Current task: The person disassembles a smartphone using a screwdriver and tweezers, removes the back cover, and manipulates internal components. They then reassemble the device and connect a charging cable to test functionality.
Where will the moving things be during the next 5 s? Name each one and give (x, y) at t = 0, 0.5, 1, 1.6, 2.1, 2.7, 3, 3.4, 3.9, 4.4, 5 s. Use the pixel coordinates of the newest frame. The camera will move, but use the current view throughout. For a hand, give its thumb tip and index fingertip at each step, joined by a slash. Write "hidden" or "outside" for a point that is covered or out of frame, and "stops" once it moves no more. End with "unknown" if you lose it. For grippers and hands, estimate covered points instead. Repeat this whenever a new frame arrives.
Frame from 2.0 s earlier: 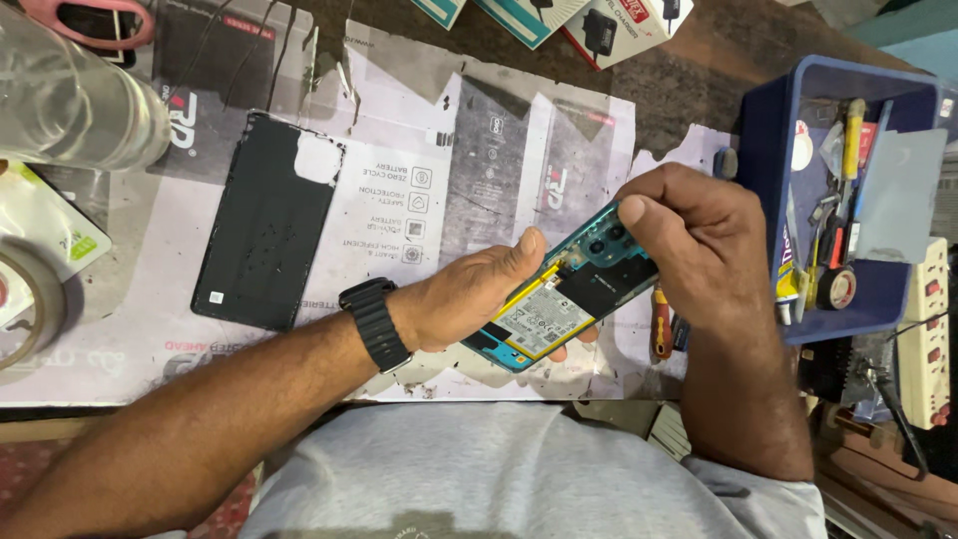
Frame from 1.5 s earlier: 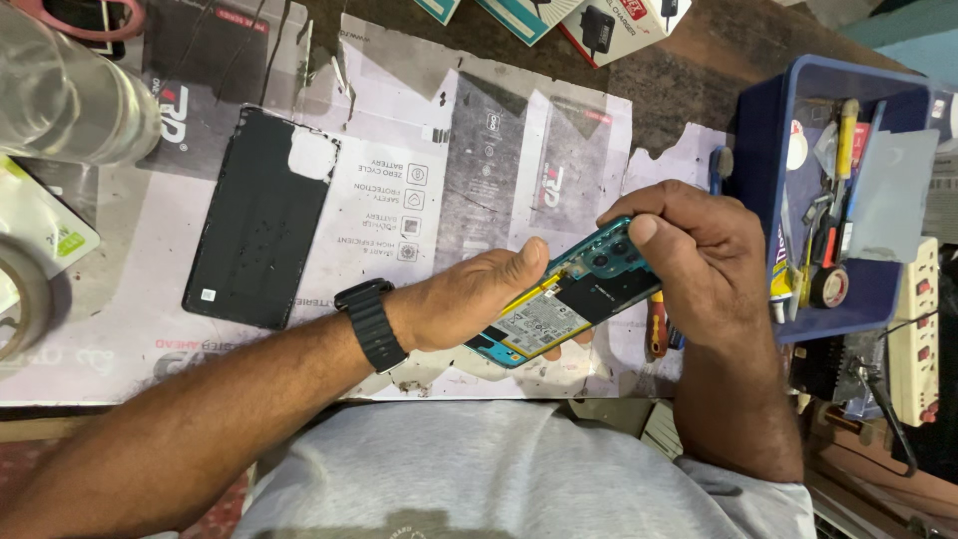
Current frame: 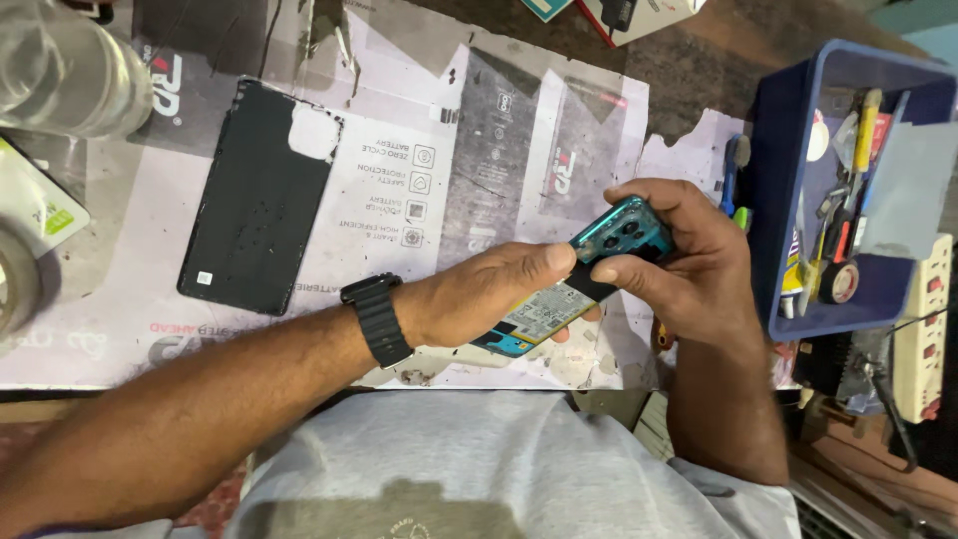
teal smartphone without back cover: (569, 281) (543, 233) (535, 236) (537, 233) (531, 235) (537, 242) (534, 242) (534, 240) (534, 240) (534, 239) (525, 243)
long metal tweezers: hidden hidden hidden hidden (782, 304) (782, 304) (757, 324) (765, 313) (756, 325) (867, 350) (626, 308)
green utility knife: hidden (717, 259) (717, 259) (717, 259) (717, 259) (690, 256) (664, 228) stops
slim yellow-green screwdriver: hidden (692, 214) (692, 214) (692, 214) (692, 214) (685, 225) (646, 200) stops
red and yellow screwdriver: (663, 331) (663, 331) (663, 331) (663, 331) (663, 331) (703, 286) (612, 283) stops
green and purple toothbrush: (741, 220) (741, 220) (741, 220) (741, 220) (741, 220) (714, 256) (695, 237) stops
left hand: (560, 252)/(595, 298) (554, 267)/(568, 240) (546, 266)/(567, 224) (547, 261)/(570, 220) (544, 262)/(565, 222) (548, 270)/(570, 227) (546, 267)/(570, 222) (546, 267)/(570, 223) (545, 269)/(569, 224) (550, 268)/(573, 226) (548, 267)/(570, 211)
right hand: (593, 267)/(612, 187) (777, 284)/(792, 278) (846, 286)/(882, 273) (826, 317)/(852, 301) (757, 330)/(775, 321) (704, 313)/(724, 297) (731, 311)/(759, 301) (743, 310)/(761, 306) (732, 309)/(749, 309) (861, 403)/(895, 392) (598, 308)/(599, 279)

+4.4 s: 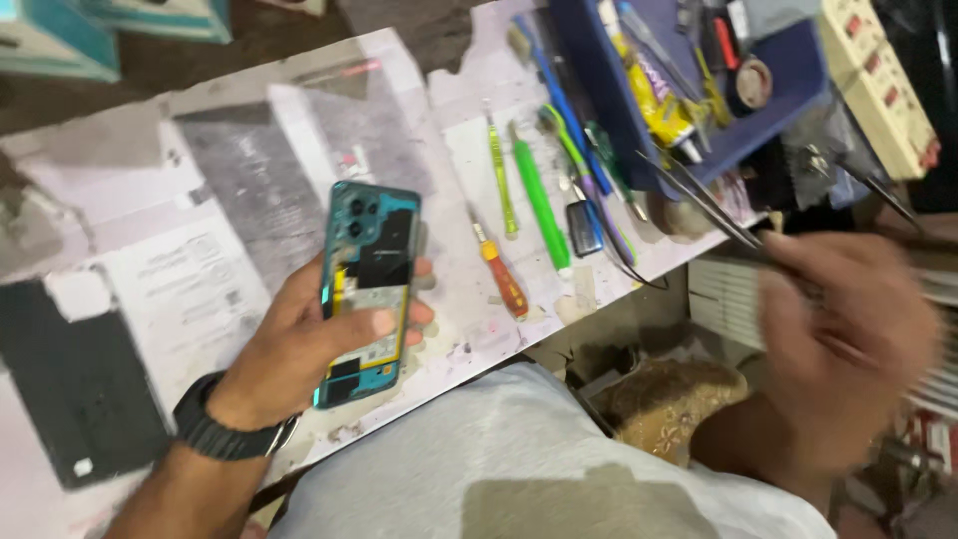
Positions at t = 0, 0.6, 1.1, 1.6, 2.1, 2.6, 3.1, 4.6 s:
teal smartphone without back cover: (368, 293) (364, 300) (362, 334) stops
long metal tweezers: (733, 228) (480, 314) (444, 270) (419, 290) (433, 286) (409, 268) (435, 270) (436, 242)
left hand: (391, 315)/(410, 251) (386, 318)/(397, 241) (385, 339)/(381, 223) (371, 342)/(392, 236) (373, 339)/(384, 237) (374, 338)/(385, 236) (384, 349)/(382, 235) (377, 343)/(385, 232)
right hand: (764, 276)/(783, 254) (477, 311)/(454, 292) (425, 281)/(408, 260) (399, 295)/(381, 275) (422, 290)/(395, 266) (390, 281)/(370, 259) (407, 270)/(405, 257) (399, 265)/(391, 248)

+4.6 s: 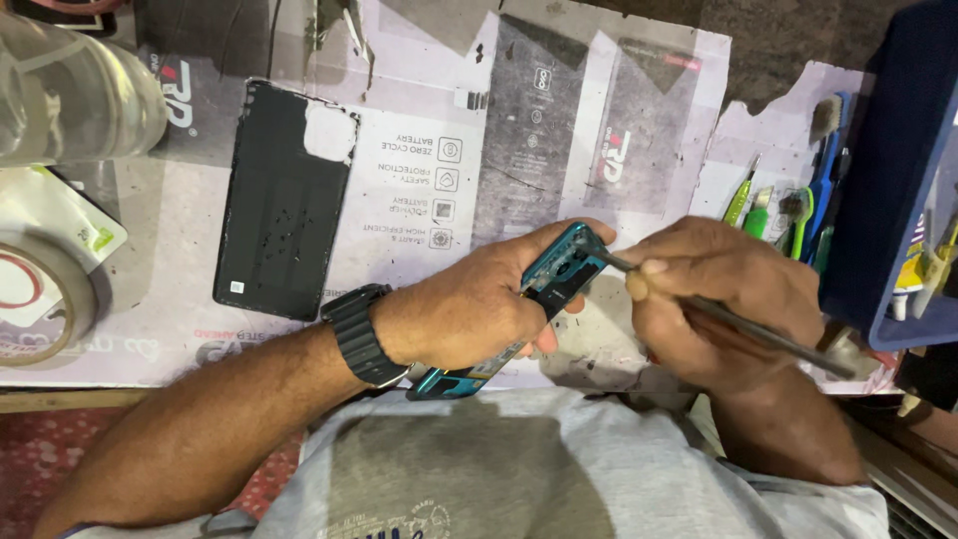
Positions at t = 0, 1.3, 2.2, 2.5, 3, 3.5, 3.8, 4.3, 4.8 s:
long metal tweezers: (718, 311) (705, 336) (719, 317) (725, 311) (702, 332) (723, 320) (726, 322) (699, 333) (705, 334)

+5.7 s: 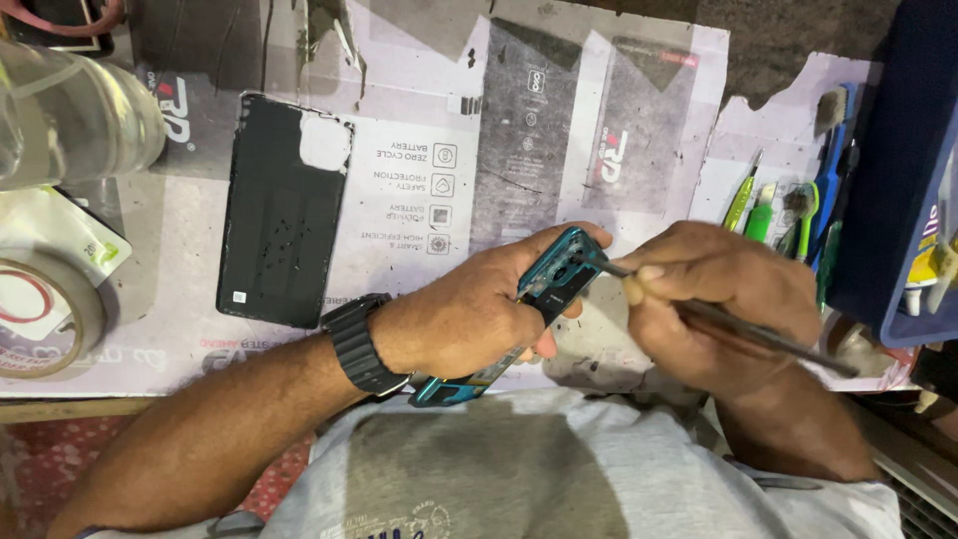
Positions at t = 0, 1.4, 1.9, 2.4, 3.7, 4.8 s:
teal smartphone without back cover: (515, 316) (515, 319) (509, 325) (506, 331) stops
long metal tweezers: (724, 319) (726, 327) (716, 346) (694, 354) (691, 318) (725, 334)
left hand: (527, 329)/(599, 233) (527, 326)/(599, 234) (537, 357)/(592, 239) (529, 351)/(592, 249) (530, 334)/(595, 237) (530, 334)/(597, 240)
right hand: (624, 288)/(642, 277) (642, 275)/(660, 265) (610, 303)/(623, 279) (592, 316)/(597, 303) (585, 287)/(593, 280) (614, 305)/(629, 280)

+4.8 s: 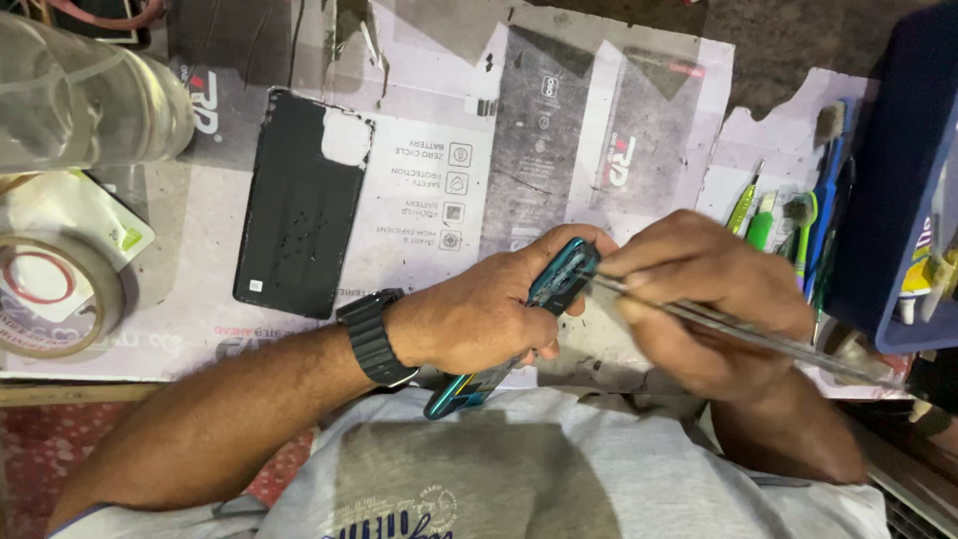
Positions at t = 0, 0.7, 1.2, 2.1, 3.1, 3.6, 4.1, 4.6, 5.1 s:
long metal tweezers: (741, 331) (717, 322) (704, 326) (686, 323) (752, 308) (669, 352) (668, 344) (672, 326) (679, 342)
right hand: (631, 302)/(647, 277) (608, 272)/(627, 269) (604, 284)/(621, 274) (583, 279)/(608, 275) (626, 278)/(644, 255) (578, 303)/(595, 291) (570, 307)/(595, 291) (579, 280)/(601, 277) (567, 299)/(596, 294)

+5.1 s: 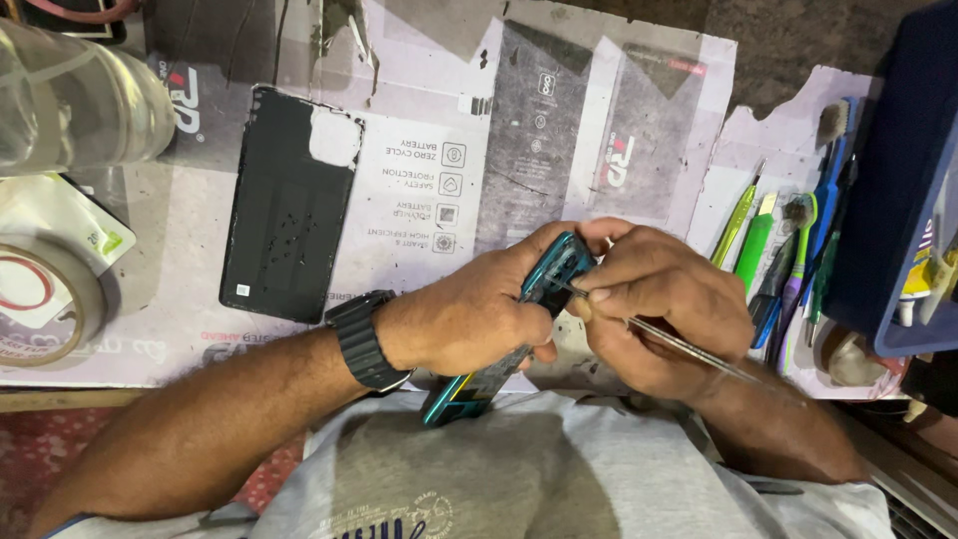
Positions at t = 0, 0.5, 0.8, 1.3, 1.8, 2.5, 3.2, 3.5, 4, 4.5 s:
long metal tweezers: (689, 347) (693, 348) (695, 346) (693, 350) (677, 360) (700, 335) (703, 354) (695, 350) (700, 335) (740, 325)
left hand: (543, 330)/(598, 246) (541, 333)/(602, 238) (544, 337)/(605, 242) (540, 333)/(615, 239) (545, 325)/(603, 238) (548, 328)/(610, 230) (545, 329)/(602, 236) (545, 337)/(607, 234) (545, 339)/(605, 227) (544, 332)/(592, 237)
right hand: (574, 301)/(605, 297) (585, 298)/(609, 295) (591, 296)/(616, 292) (594, 309)/(618, 304) (581, 311)/(605, 309) (587, 289)/(618, 286) (584, 296)/(614, 295) (591, 302)/(617, 298) (588, 285)/(617, 282) (620, 300)/(644, 270)

